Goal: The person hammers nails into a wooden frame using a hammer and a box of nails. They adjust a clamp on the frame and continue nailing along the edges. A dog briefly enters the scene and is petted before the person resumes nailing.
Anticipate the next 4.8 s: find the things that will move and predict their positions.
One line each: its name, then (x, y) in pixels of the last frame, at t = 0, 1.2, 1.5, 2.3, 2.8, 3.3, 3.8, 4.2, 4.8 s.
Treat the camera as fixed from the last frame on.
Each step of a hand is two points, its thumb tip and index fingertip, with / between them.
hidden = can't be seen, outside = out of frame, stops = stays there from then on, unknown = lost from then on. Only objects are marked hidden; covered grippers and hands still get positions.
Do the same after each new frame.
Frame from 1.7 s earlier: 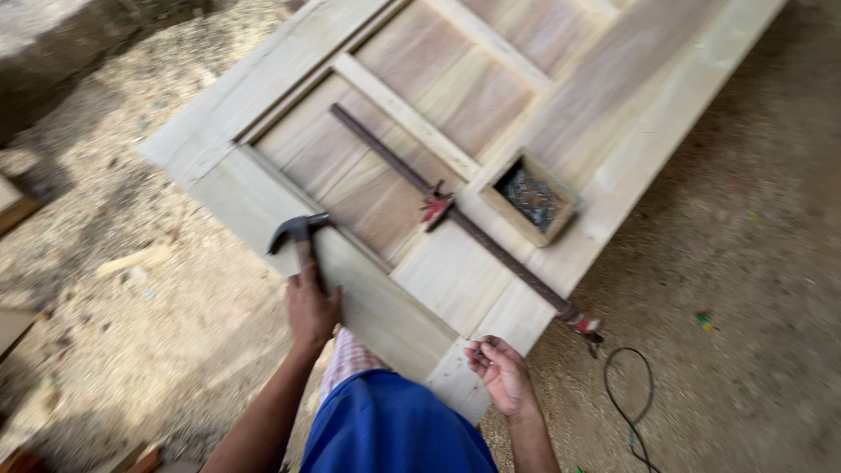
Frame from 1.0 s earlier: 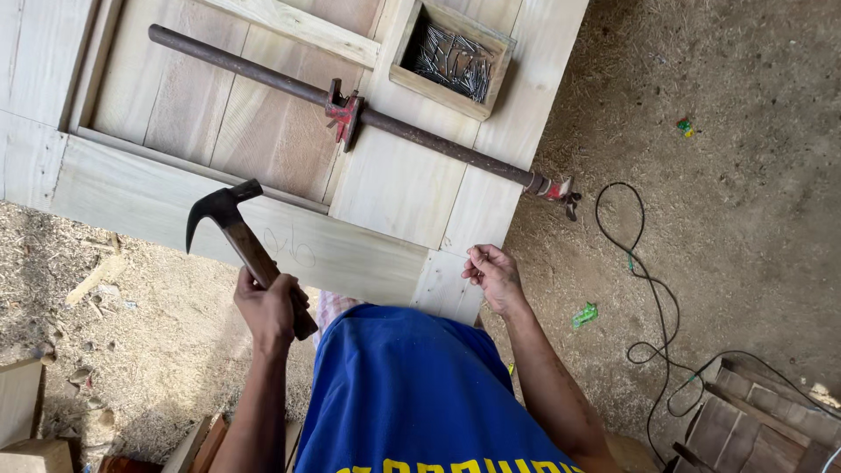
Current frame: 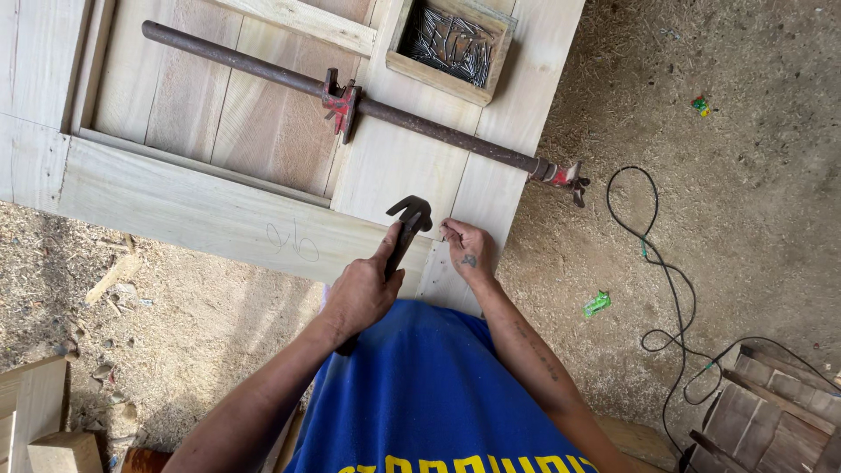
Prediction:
claw hammer with wooden handle: (398, 250) (429, 180) (441, 194) (444, 224) (412, 274) (279, 273) (304, 200) (319, 167) (318, 215)
small bunch of steel nails: (443, 231) (450, 229) (465, 235) (500, 250) (485, 224) (352, 202) (345, 204) (372, 207) (411, 212)
left hand: (400, 272)/(393, 215) (426, 240)/(408, 186) (430, 262)/(414, 213) (433, 282)/(420, 260) (396, 293)/(388, 281) (296, 288)/(289, 291) (314, 239)/(287, 189) (320, 223)/(295, 184) (324, 243)/(309, 234)
right hand: (444, 227)/(443, 220) (460, 227)/(458, 233) (511, 255)/(508, 272) (510, 248)/(495, 250) (487, 223)/(483, 219) (349, 201)/(348, 199) (346, 197)/(346, 195) (352, 194)/(350, 191) (415, 207)/(409, 204)

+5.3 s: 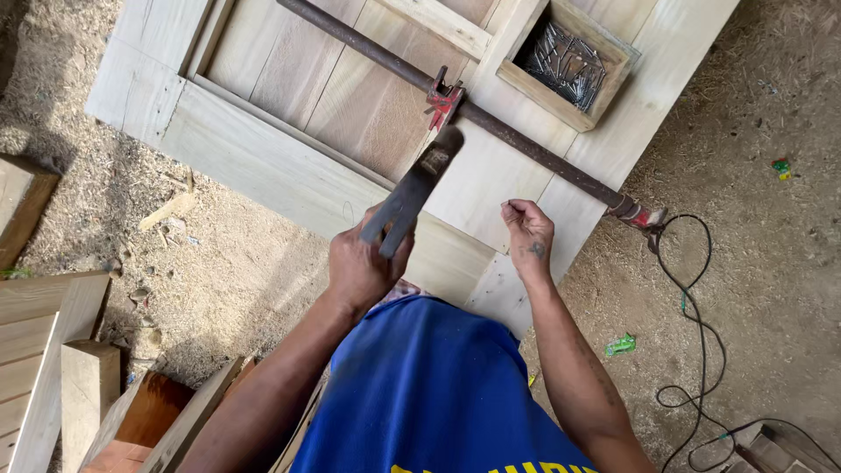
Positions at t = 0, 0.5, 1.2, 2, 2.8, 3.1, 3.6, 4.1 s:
claw hammer with wooden handle: (407, 204) (398, 255) (486, 201) (470, 210) (440, 275) (457, 272) (542, 297) (557, 287)
wooden box of nails: (568, 63) (568, 63) (568, 63) (568, 63) (568, 63) (568, 63) (593, 37) outside
small bunch of steel nails: (507, 208) (474, 222) (473, 223) hidden hidden hidden hidden hidden
left hand: (407, 238)/(396, 227) (409, 268)/(396, 273) (469, 245)/(464, 196) (465, 269)/(449, 245) (442, 298)/(428, 297) (474, 284)/(457, 288) (569, 306)/(554, 318) (583, 283)/(568, 296)
right hand: (503, 209)/(502, 206) (473, 221)/(474, 219) (474, 223)/(475, 219) (504, 231)/(502, 193) (497, 222)/(490, 196) (590, 97)/(586, 77) (591, 67)/(591, 26) outside

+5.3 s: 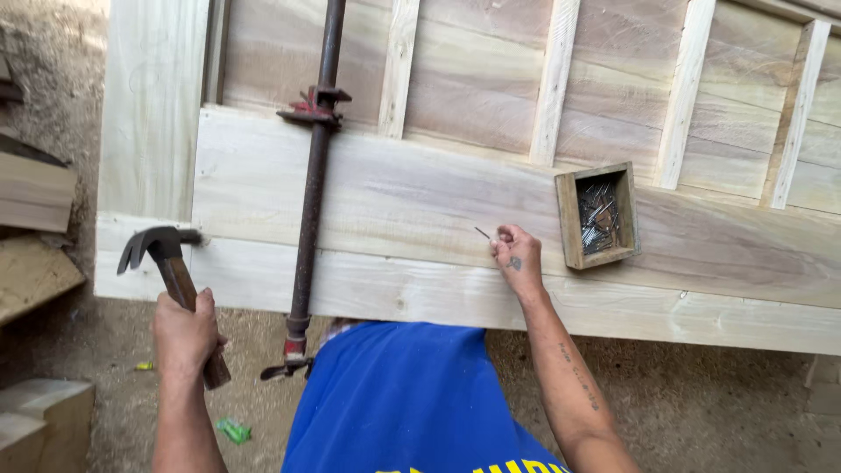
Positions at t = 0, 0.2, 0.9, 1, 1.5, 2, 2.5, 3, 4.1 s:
claw hammer with wooden handle: (179, 286) (189, 272) (346, 130) (368, 81) (372, 49) (378, 120) (380, 147) (340, 246) (332, 261)
steel nails: (485, 235) (485, 240) (391, 125) (391, 126) (403, 125) (414, 123) (425, 122) (454, 240) (381, 238)
left hand: (209, 288)/(196, 301) (214, 277)/(210, 288) (358, 153)/(335, 105) (372, 124)/(345, 59) (378, 102)/(349, 27) (373, 164)/(364, 102) (377, 187)/(364, 143) (338, 274)/(329, 260) (341, 283)/(320, 237)
right hand: (496, 234)/(499, 224) (488, 221)/(487, 217) (395, 125)/(394, 123) (394, 125)/(395, 124) (407, 119)/(404, 104) (430, 126)/(422, 112) (430, 122)/(422, 110) (452, 249)/(461, 245) (380, 238)/(381, 237)

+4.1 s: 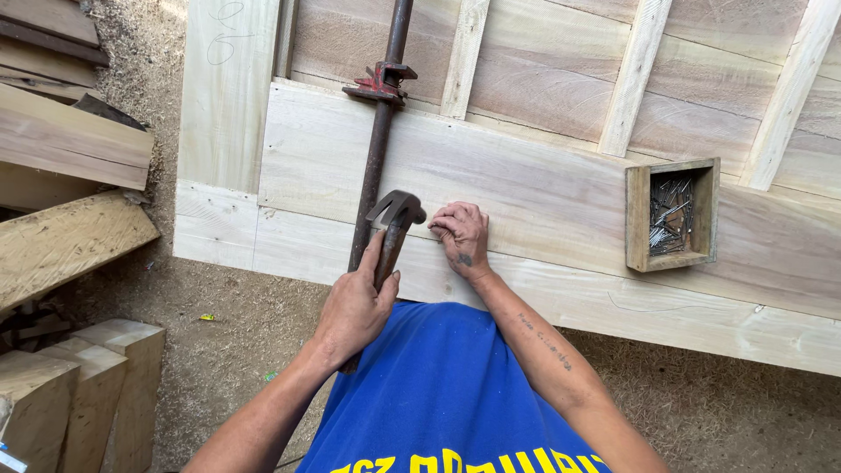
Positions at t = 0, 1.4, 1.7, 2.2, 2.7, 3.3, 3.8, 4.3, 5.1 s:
claw hammer with wooden handle: (388, 252) (419, 241) (407, 253) (418, 254) (408, 273) (394, 261) (430, 174) (429, 172) (421, 217)
steel nail: hidden hidden hidden hidden (683, 210) (451, 164) (447, 167) (445, 173) (445, 173)
left hand: (396, 275)/(376, 228) (413, 275)/(407, 232) (401, 280)/(394, 261) (408, 291)/(397, 268) (397, 290)/(389, 274) (391, 296)/(377, 293) (426, 211)/(416, 149) (422, 213)/(422, 150) (415, 254)/(410, 212)
right hand: (431, 229)/(432, 228) (563, 192)/(568, 179) (654, 217)/(670, 219) (669, 216)/(673, 219) (681, 210)/(682, 206) (453, 165)/(453, 163) (444, 169)/(448, 165) (465, 167)/(463, 150) (476, 161)/(474, 143)

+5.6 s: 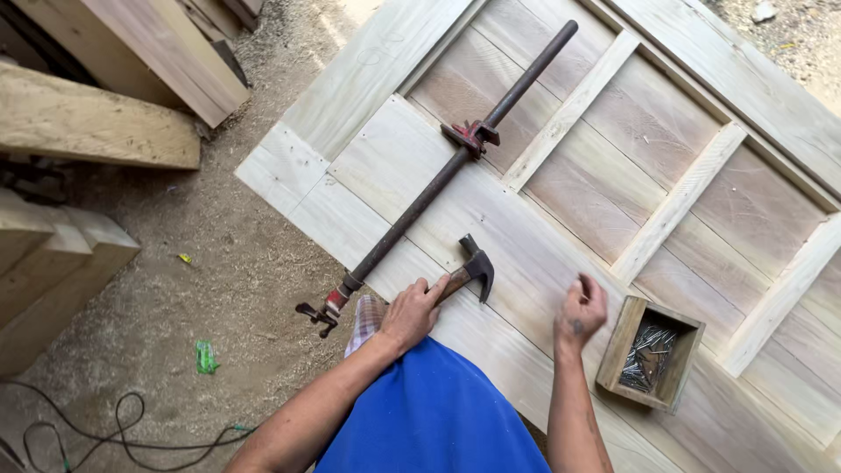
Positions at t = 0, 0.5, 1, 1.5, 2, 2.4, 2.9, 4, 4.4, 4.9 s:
claw hammer with wooden handle: (455, 281) (448, 299) (445, 291) (290, 248) (302, 217) (329, 204) (369, 201) (383, 180) (376, 185) (361, 229)
steel nail: hidden hidden hidden (473, 267) (396, 212) (387, 213) hidden hidden hidden hidden
left hand: (437, 310)/(448, 274) (362, 334)/(350, 320) (432, 316)/(419, 297) (295, 261)/(286, 273) (293, 230)/(298, 210) (318, 212)/(329, 168) (344, 214)/(366, 171) (354, 204)/(368, 148) (348, 219)/(353, 170) (336, 245)/(350, 218)
right hand: (578, 284)/(580, 276) (635, 353)/(642, 353) (647, 354)/(650, 360) (474, 262)/(480, 252) (392, 214)/(398, 214) (387, 213)/(393, 212) (388, 219)/(392, 214) (405, 221)/(419, 207) stops

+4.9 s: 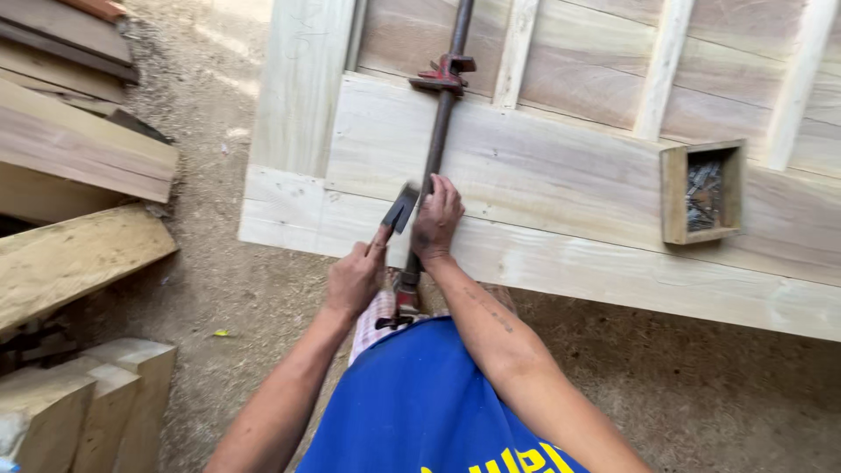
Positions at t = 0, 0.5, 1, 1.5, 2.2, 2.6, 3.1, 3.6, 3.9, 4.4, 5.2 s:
claw hammer with wooden handle: (390, 226) (343, 229) stops
wooden box of nails: (702, 192) (702, 192) (669, 176) (595, 160) stops
pipe clamp with red jaws: (443, 112) (443, 112) (443, 112) (443, 112) (442, 124) (447, 122) (463, 93) (668, 153) (756, 177) (752, 179) (740, 188)
left hand: (384, 255)/(385, 224) (323, 311)/(290, 317) (419, 320)/(379, 330) (421, 327)/(397, 312) (433, 329)/(432, 345) (421, 321)/(381, 276) (434, 304)/(410, 267) (583, 323)/(571, 284) (709, 350)/(682, 308) (719, 343)/(693, 309) (692, 364)/(659, 347)
right hand: (427, 201)/(435, 180) (643, 227)/(676, 212) (650, 215)/(659, 201) (589, 203)/(594, 180) (418, 179)/(441, 187) (425, 176)/(443, 183) (462, 172)/(471, 172) (670, 208)/(672, 210) (750, 229)/(753, 231) (757, 234)/(760, 235) (732, 235)/(740, 235)

